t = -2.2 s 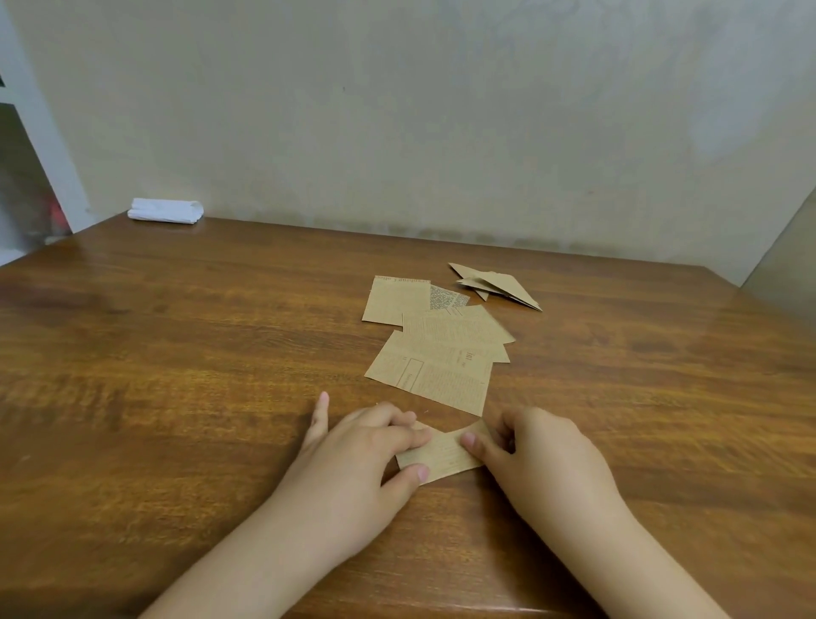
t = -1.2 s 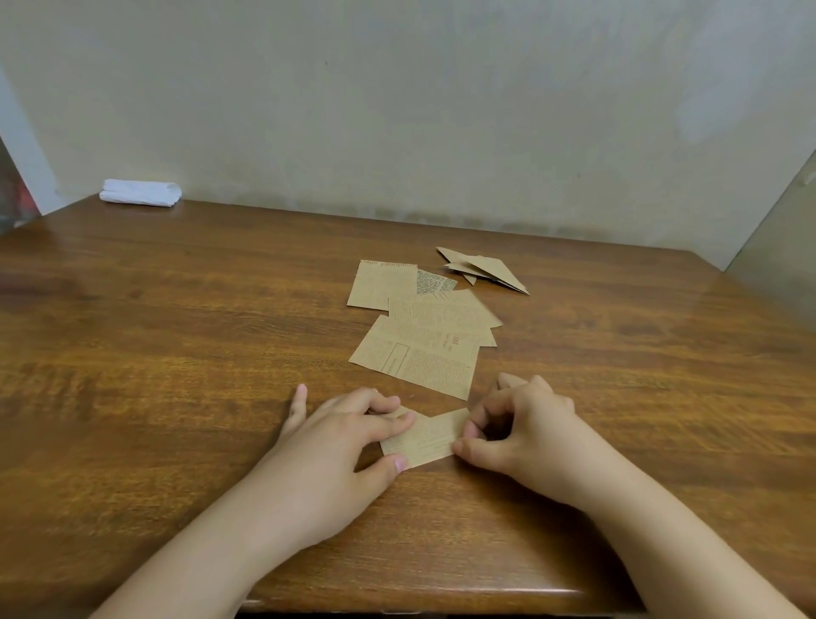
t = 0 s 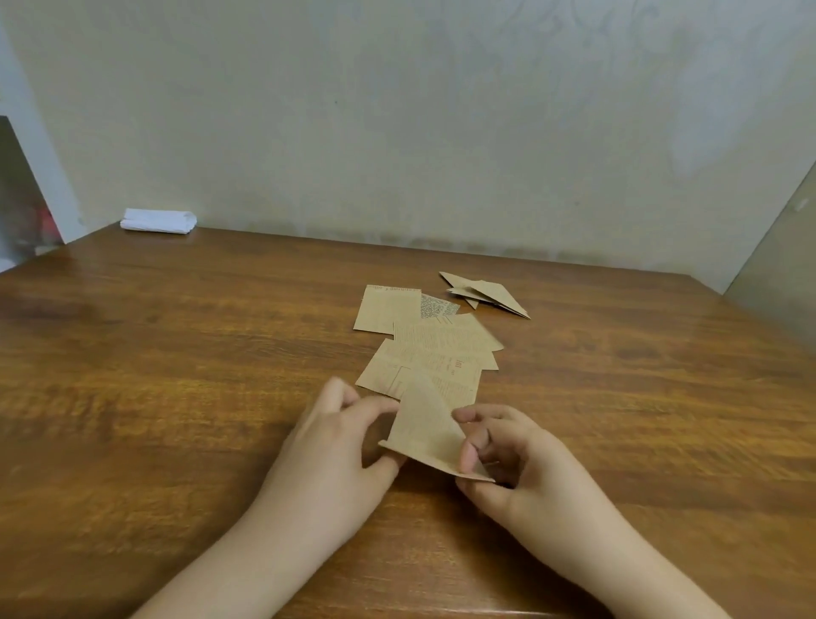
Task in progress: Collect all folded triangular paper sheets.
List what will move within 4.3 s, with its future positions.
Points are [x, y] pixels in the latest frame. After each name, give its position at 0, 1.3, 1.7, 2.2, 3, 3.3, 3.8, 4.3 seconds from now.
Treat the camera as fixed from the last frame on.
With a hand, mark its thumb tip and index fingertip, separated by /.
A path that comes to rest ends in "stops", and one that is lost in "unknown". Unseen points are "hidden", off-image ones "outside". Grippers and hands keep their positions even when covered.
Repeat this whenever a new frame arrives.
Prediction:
folded brown paper triangle: [428, 428] [437, 305] [439, 292] [431, 290] [412, 341] [414, 340] [410, 339] [410, 350]
left hand: [410, 439]/[413, 374] [407, 314]/[442, 299] [428, 338]/[446, 302] [462, 339]/[394, 272] [456, 364]/[425, 329] [455, 364]/[430, 329] [448, 364]/[429, 327] [453, 376]/[436, 338]
right hand: [456, 482]/[458, 476] [449, 361]/[443, 335] [453, 347]/[446, 347] [457, 335]/[489, 314] [450, 365]/[469, 322] [455, 364]/[471, 317] [471, 357]/[463, 339] [450, 368]/[453, 387]

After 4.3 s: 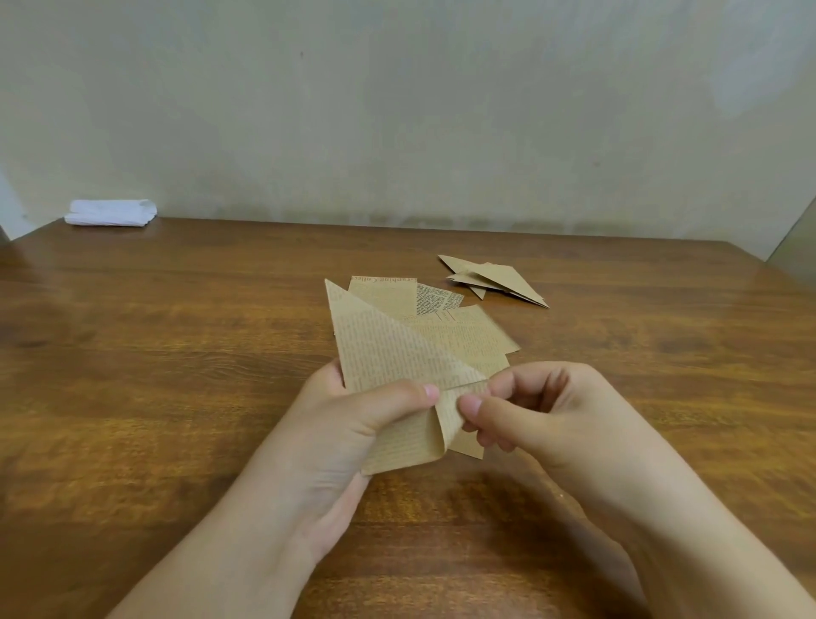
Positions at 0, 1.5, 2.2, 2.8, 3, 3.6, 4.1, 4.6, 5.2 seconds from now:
folded brown paper triangle: [396, 376] [403, 389] [399, 390] [399, 390] [398, 397] [442, 439] [424, 449] [422, 453] [421, 467]
left hand: [457, 415]/[433, 354] [452, 424]/[447, 372] [453, 426]/[445, 372] [448, 431]/[437, 372] [443, 449]/[430, 377] [444, 491]/[441, 345] [438, 485]/[427, 495] [426, 509]/[433, 508] [405, 509]/[432, 511]
right hand: [452, 403]/[458, 428] [439, 434]/[478, 457] [451, 421]/[466, 451] [472, 417]/[470, 448] [459, 431]/[465, 453] [440, 515]/[417, 512] [426, 509]/[427, 518] [401, 511]/[437, 524] [459, 507]/[465, 530]

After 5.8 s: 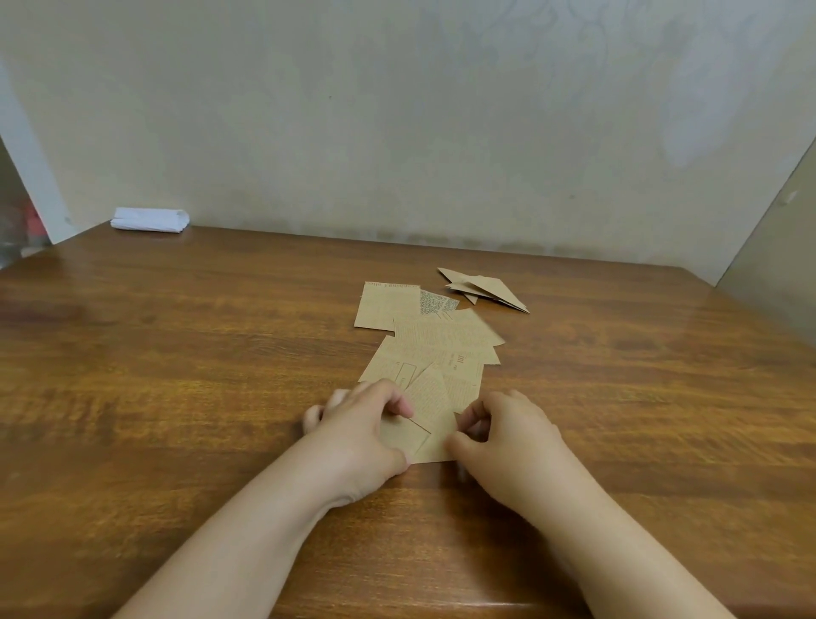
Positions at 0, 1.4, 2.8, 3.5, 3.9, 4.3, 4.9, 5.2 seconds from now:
folded brown paper triangle: [430, 417] [414, 314] [428, 422] [436, 415] [441, 433] stops
left hand: [411, 439]/[418, 407] [412, 346]/[421, 334] [440, 433]/[454, 410] [436, 431]/[446, 370] [414, 439]/[444, 443] [422, 442]/[439, 442] [385, 444]/[426, 431] [384, 441]/[409, 379]
right hand: [449, 425]/[453, 424] [466, 361]/[445, 341] [434, 425]/[453, 424] [454, 422]/[457, 409] [494, 437]/[457, 444] [439, 439]/[465, 449] [500, 439]/[515, 449] [445, 438]/[469, 426]

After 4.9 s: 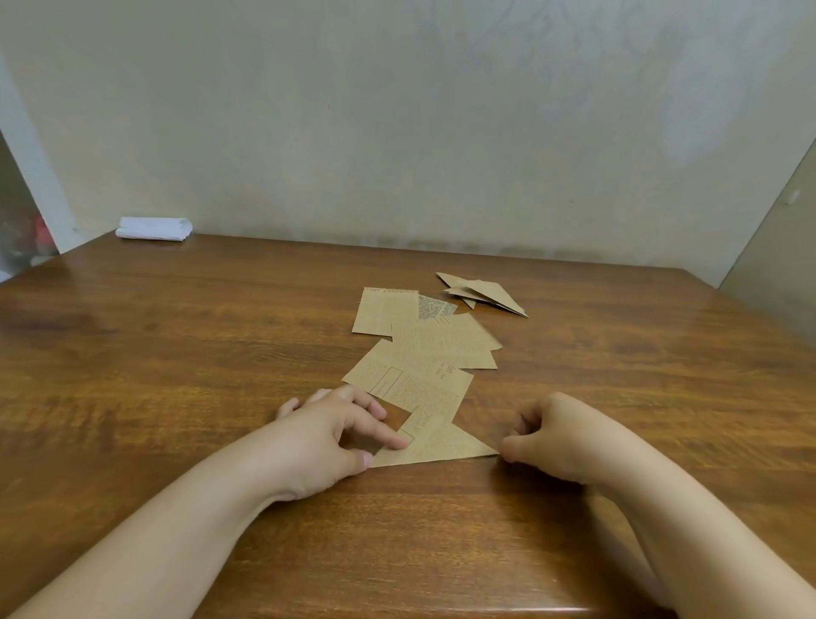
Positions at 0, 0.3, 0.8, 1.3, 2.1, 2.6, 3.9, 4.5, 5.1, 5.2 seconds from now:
folded brown paper triangle: [433, 442] [431, 438] [431, 432] [499, 286] stops
brown printed paper sheet: [408, 378] [408, 378] [408, 378] [428, 356] [415, 364] [429, 352] [442, 240] [417, 259] [417, 309] [408, 326]
left hand: [381, 450]/[420, 436] [379, 446]/[405, 384] [393, 437]/[417, 356] [425, 370]/[418, 327] [410, 388]/[388, 318] [389, 355]/[378, 314] [442, 338]/[393, 326] [396, 312]/[402, 294] [419, 322]/[411, 283] [434, 346]/[431, 310]
right hand: [495, 444]/[510, 454] [440, 444]/[464, 431] [456, 444]/[466, 432] [518, 293]/[524, 291] [424, 381]/[443, 362] [480, 359]/[483, 313] [494, 294]/[492, 309] [459, 319]/[457, 332] [454, 334]/[470, 342] [440, 347]/[460, 351]

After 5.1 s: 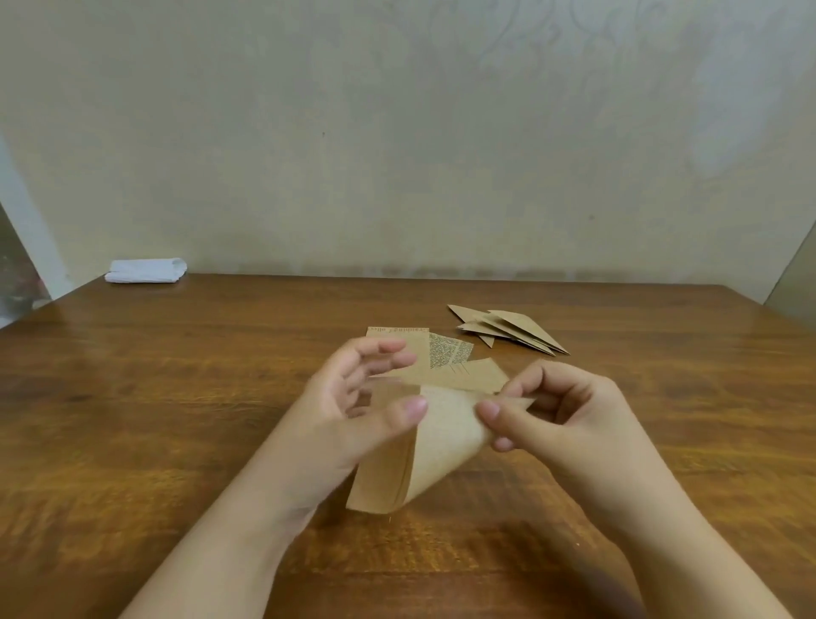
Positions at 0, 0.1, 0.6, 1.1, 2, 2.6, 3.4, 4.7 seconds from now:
brown printed paper sheet: [423, 440] [414, 463] [423, 447] [430, 452] [428, 453] [428, 450] [425, 449] [456, 548]
left hand: [429, 403]/[417, 341] [450, 433]/[443, 375] [432, 416]/[435, 389] [434, 419]/[435, 393] [433, 418]/[436, 388] [430, 417]/[428, 388] [427, 423]/[430, 395] [441, 498]/[464, 508]
right hand: [475, 411]/[496, 419] [459, 428]/[484, 431] [480, 411]/[475, 415] [488, 396]/[483, 400] [490, 399]/[480, 422] [482, 409]/[492, 440] [506, 383]/[505, 411] [451, 502]/[468, 519]

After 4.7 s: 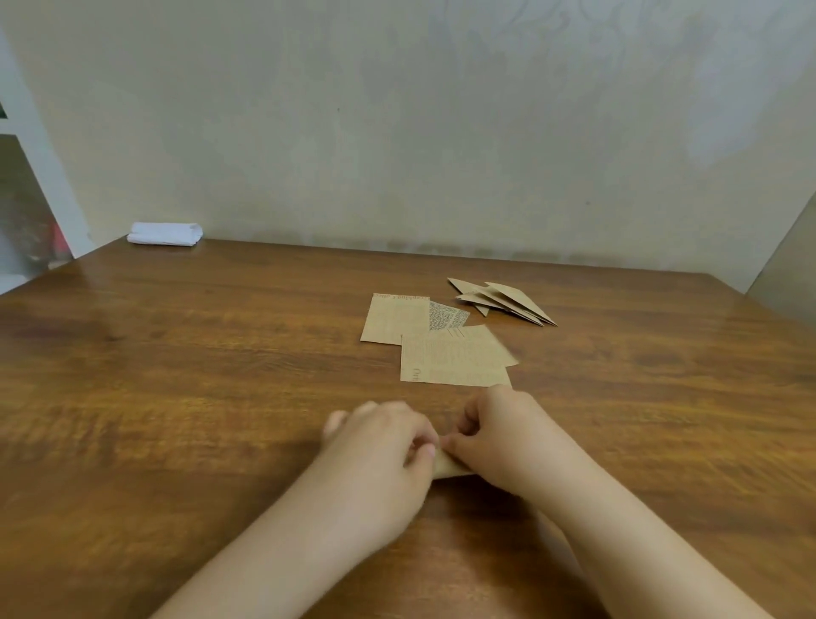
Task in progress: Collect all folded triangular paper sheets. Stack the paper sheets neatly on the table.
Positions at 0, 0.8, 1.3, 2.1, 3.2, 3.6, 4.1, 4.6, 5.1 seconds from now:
brown printed paper sheet: [445, 465] [438, 456] [437, 457] [438, 456] [448, 461] [438, 452] [427, 455] [408, 463] [423, 454]
left hand: [435, 421]/[454, 432] [429, 445]/[453, 441] [437, 464]/[460, 443] [434, 452]/[451, 441] [433, 456]/[447, 449] [441, 450]/[445, 463] [421, 467]/[414, 480] [375, 482]/[368, 502] [408, 457]/[402, 477]
right hand: [443, 433]/[456, 446] [488, 498]/[433, 485] [456, 439]/[455, 444] [452, 450]/[464, 452] [505, 455]/[528, 481] [444, 465]/[457, 475] [442, 459]/[455, 471] stops

